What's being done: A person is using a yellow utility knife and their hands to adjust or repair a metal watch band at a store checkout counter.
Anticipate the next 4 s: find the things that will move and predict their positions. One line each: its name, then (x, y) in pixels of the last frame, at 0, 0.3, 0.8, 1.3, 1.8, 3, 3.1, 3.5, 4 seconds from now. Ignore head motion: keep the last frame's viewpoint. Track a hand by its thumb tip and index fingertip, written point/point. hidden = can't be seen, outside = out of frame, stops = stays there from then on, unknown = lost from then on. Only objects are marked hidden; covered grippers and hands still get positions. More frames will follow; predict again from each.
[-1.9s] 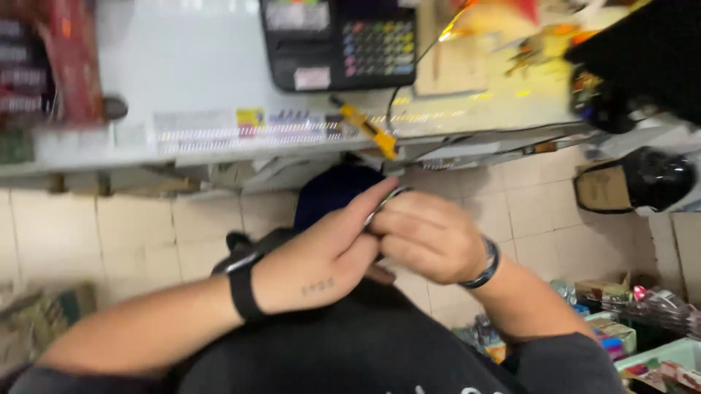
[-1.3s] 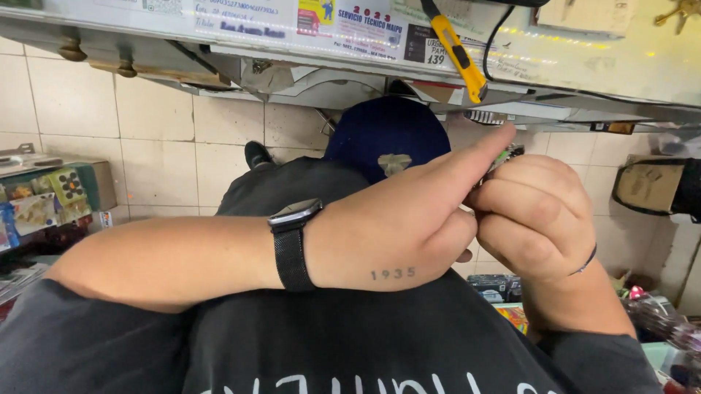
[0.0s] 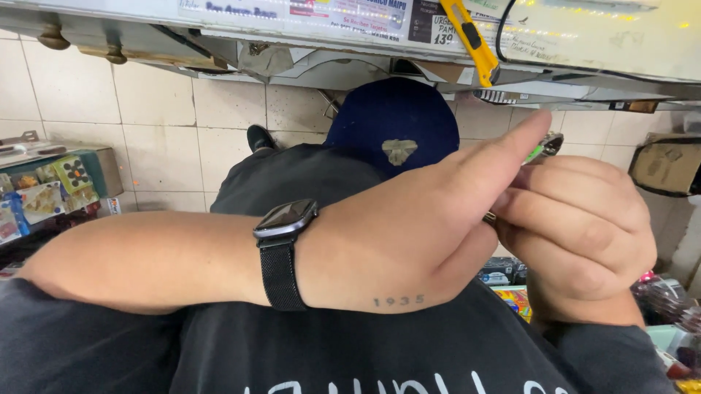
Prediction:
yellow utility knife: (468, 34) (468, 34) (468, 34) (468, 34) (468, 34) (468, 34) (468, 34) (468, 34) (458, 18)
silver metal-band watch with green sticker: (535, 154) (531, 151) (527, 155) (517, 162) (512, 158) (515, 178) (513, 180) (421, 152) (356, 158)
left hand: (488, 226)/(538, 117) (484, 223)/(534, 114) (484, 227)/(523, 122) (474, 232)/(512, 129) (465, 226)/(507, 126) (462, 203)/(552, 95) (472, 200)/(542, 115) (405, 157)/(432, 154) (354, 148)/(378, 138)
right hand: (507, 221)/(511, 232) (505, 217)/(505, 222) (497, 227)/(498, 228) (481, 236)/(486, 233) (471, 230)/(479, 226) (583, 222)/(645, 239) (612, 253)/(689, 233) (700, 273)/outside (455, 30)/(470, 6)

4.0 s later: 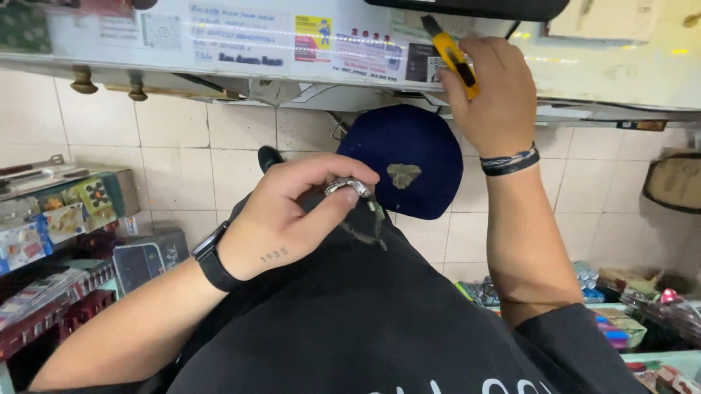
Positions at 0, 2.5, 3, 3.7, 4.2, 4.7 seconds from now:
silver metal-band watch with green sticker: (353, 197) (415, 160) (414, 157) (411, 159) (411, 158) (413, 166)
left hand: (351, 188)/(374, 178) (425, 169)/(421, 122) (406, 169)/(421, 127) (401, 169)/(422, 129) (399, 172)/(421, 132) (398, 183)/(423, 140)

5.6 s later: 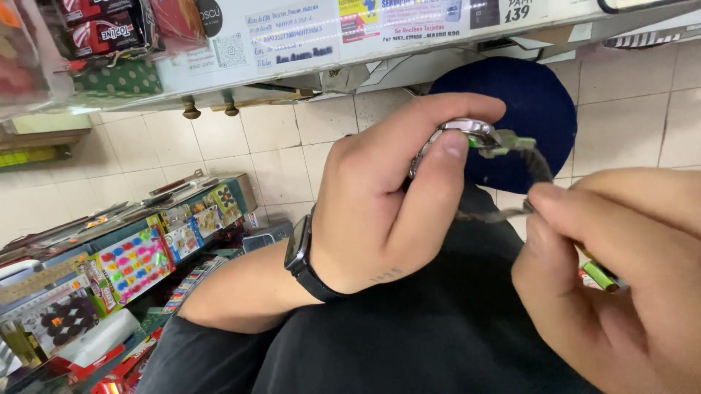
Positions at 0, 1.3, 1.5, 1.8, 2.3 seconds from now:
yellow utility knife: (594, 270) (584, 216) hidden hidden hidden
silver metal-band watch with green sticker: (469, 136) (495, 142) (489, 152) (479, 164) (476, 169)
left hand: (450, 136)/(494, 110) (477, 153)/(513, 111) (474, 160)/(511, 123) (464, 173)/(501, 131) (455, 183)/(487, 138)
right hand: (499, 173)/(516, 146) (527, 166)/(535, 135) (530, 176)/(534, 150) (520, 194)/(528, 163) (550, 190)/(525, 164)

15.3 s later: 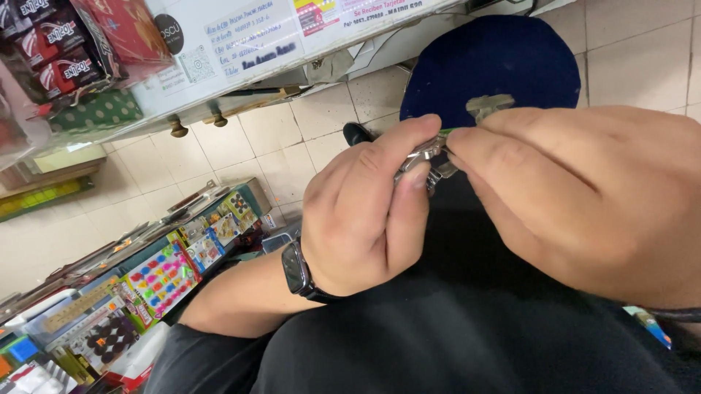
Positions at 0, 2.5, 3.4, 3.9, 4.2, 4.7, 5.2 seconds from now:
silver metal-band watch with green sticker: (425, 154) (404, 133) (358, 49) (362, 60) (378, 154) (389, 171) (356, 184)
left hand: (414, 172)/(425, 125) (365, 154)/(417, 104) (320, 97)/(351, 49) (299, 141)/(326, 75) (332, 208)/(351, 128) (362, 233)/(355, 143) (339, 240)/(337, 162)
right hand: (466, 136)/(463, 136) outside (388, 52)/(395, 53) (405, 47)/(421, 65) (412, 160)/(426, 170) (422, 182)/(442, 206) (380, 212)/(394, 215)

